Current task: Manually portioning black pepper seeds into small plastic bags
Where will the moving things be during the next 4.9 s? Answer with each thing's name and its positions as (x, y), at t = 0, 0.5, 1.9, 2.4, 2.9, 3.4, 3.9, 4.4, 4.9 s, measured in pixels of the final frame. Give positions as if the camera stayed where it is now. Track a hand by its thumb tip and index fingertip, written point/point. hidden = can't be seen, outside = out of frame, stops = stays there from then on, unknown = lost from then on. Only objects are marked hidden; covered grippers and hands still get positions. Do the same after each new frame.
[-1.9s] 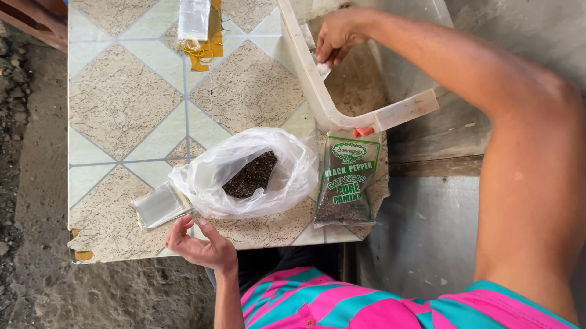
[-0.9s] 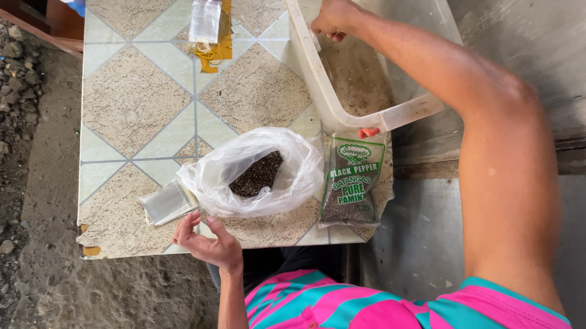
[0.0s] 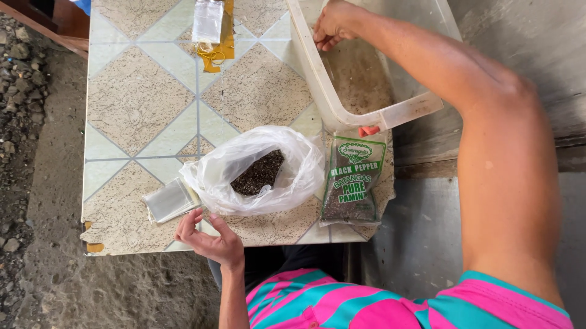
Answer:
small clear plastic pepper sachet: hidden hidden hidden hidden hidden (169, 223) (191, 279) (276, 268) (268, 213)
left hand: (210, 217)/(196, 210) (213, 218)/(199, 211) (200, 224)/(189, 222) (204, 227)/(180, 212) (214, 240)/(186, 215) (167, 211)/(163, 210) (199, 267)/(187, 279) (282, 312)/(241, 294) (255, 235)/(246, 229)

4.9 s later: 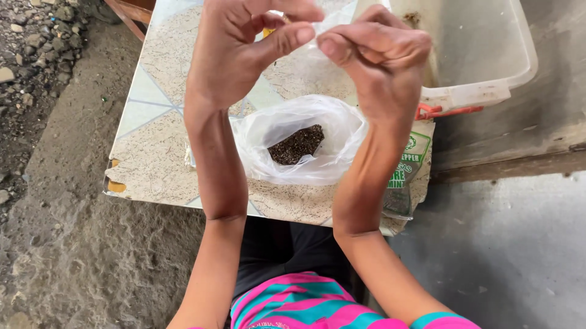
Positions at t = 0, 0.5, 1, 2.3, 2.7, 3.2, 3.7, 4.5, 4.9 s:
small clear plastic pepper sachet: (328, 26) (347, 22) (327, 28) (291, 43) (293, 49) (296, 47) (292, 34) (287, 15) (275, 38)
left hand: (315, 36)/(313, 21) (338, 17)/(326, 12) (322, 32)/(307, 10) (290, 79)/(300, 26) (292, 74)/(288, 62) (293, 101)/(309, 50) (302, 42)/(321, 41) outside (254, 7)/(265, 20)
right hand: (320, 44)/(329, 31) (336, 44)/(348, 14) (318, 56)/(358, 11) (289, 53)/(287, 47) (280, 68)/(278, 58) (295, 48)/(291, 66) (288, 53)/(284, 55) (290, 37)/(276, 12) (272, 61)/(261, 46)

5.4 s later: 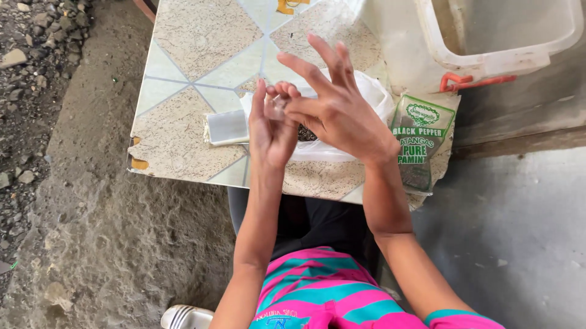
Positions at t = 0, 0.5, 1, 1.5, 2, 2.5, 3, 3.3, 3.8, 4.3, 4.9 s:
small clear plastic pepper sachet: (279, 108) (307, 162) (286, 154) (291, 143) (296, 133) (306, 128) (308, 125) (282, 124) (293, 126) stops
left hand: (258, 84)/(268, 88) (294, 137)/(307, 137) (266, 131)/(278, 131) (270, 121)/(281, 123) (277, 114)/(287, 117) (292, 106)/(300, 111) (296, 103)/(305, 107) (266, 109)/(278, 108) (274, 105)/(287, 109) (275, 108)/(288, 113) (280, 104)/(292, 107)
right hand: (285, 115)/(289, 114) (317, 175)/(308, 164) (326, 147)/(332, 149) (313, 124)/(315, 125) (320, 119)/(318, 114) (322, 129)/(315, 119) (323, 127)/(317, 121) (335, 113)/(333, 105) (323, 115)/(328, 120) (332, 110)/(330, 101) (308, 131)/(300, 121)

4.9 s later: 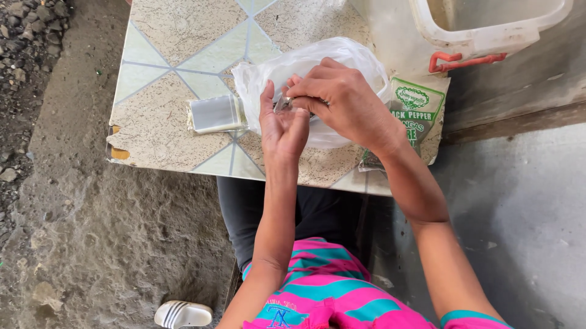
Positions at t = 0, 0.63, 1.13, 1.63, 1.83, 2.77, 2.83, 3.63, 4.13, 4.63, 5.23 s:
small clear plastic pepper sachet: (284, 103) (287, 98) (289, 94) (301, 86) (310, 86) (287, 76) (288, 76) (292, 75) (278, 83) (275, 98) (280, 99)
left hand: (269, 84)/(281, 87) (266, 81)/(282, 86) (259, 78)/(296, 77) (299, 94)/(288, 76) (305, 93)/(298, 82) (291, 88)/(283, 86) (293, 89)/(278, 73) (284, 85)/(283, 60) (262, 90)/(257, 78) (258, 106)/(258, 99) (261, 106)/(262, 98)
right hand: (297, 105)/(288, 95) (299, 101)/(304, 97) (308, 95)/(304, 86) (317, 61)/(319, 53) (313, 64)/(315, 57) (313, 53)/(319, 44) (313, 53)/(320, 44) (315, 55)/(319, 48) (317, 54)/(315, 41) (311, 90)/(314, 96) (312, 94)/(315, 91)

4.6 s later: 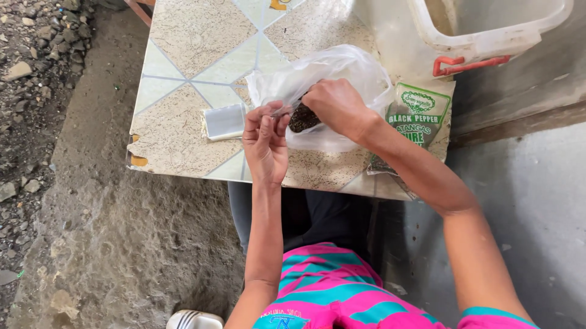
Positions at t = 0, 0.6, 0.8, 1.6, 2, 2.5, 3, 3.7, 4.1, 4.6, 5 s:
small clear plastic pepper sachet: (280, 110) (284, 110) (284, 111) (300, 111) (300, 111) (304, 103) (309, 91) (306, 39) (314, 10) (327, 19) (339, 2)
left hand: (263, 118)/(264, 111) (267, 118)/(267, 110) (266, 118)/(267, 111) (283, 119)/(284, 110) (283, 118)/(286, 110) (287, 114)/(287, 105) (294, 96)/(294, 90) (299, 46)/(295, 46) (304, 0)/outside (321, 23)/(318, 20) (333, 21)/(331, 9)
right hand: (315, 101)/(318, 107) (316, 106)/(319, 102) (313, 110)/(317, 107) (305, 99)/(311, 97) (309, 103)/(313, 100) (304, 94)/(309, 60) (316, 81)/(317, 75) (315, 45)/(313, 36) (327, 9)/(323, 2) (344, 6)/(339, 7) (353, 5)/(351, 5)

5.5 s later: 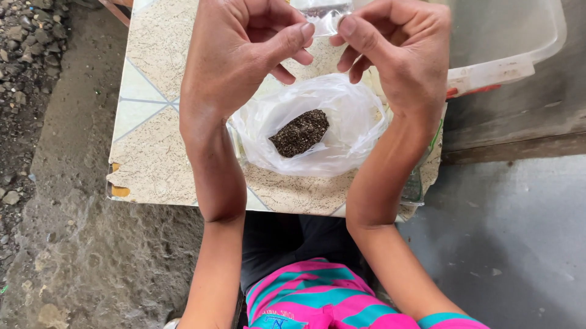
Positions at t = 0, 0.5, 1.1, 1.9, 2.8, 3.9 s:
small clear plastic pepper sachet: (325, 17) (323, 22) (326, 30) (332, 22) (326, 42) (310, 87)
left hand: (313, 34)/(306, 32) (310, 35)/(299, 23) (310, 42)/(314, 28) (319, 42)/(322, 28) (332, 30)/(330, 15) (308, 82)/(307, 81)
right hand: (345, 25)/(346, 27) (338, 37)/(355, 27) (331, 65)/(339, 42) (339, 56)/(345, 37) (322, 43)/(331, 21) (316, 82)/(314, 75)

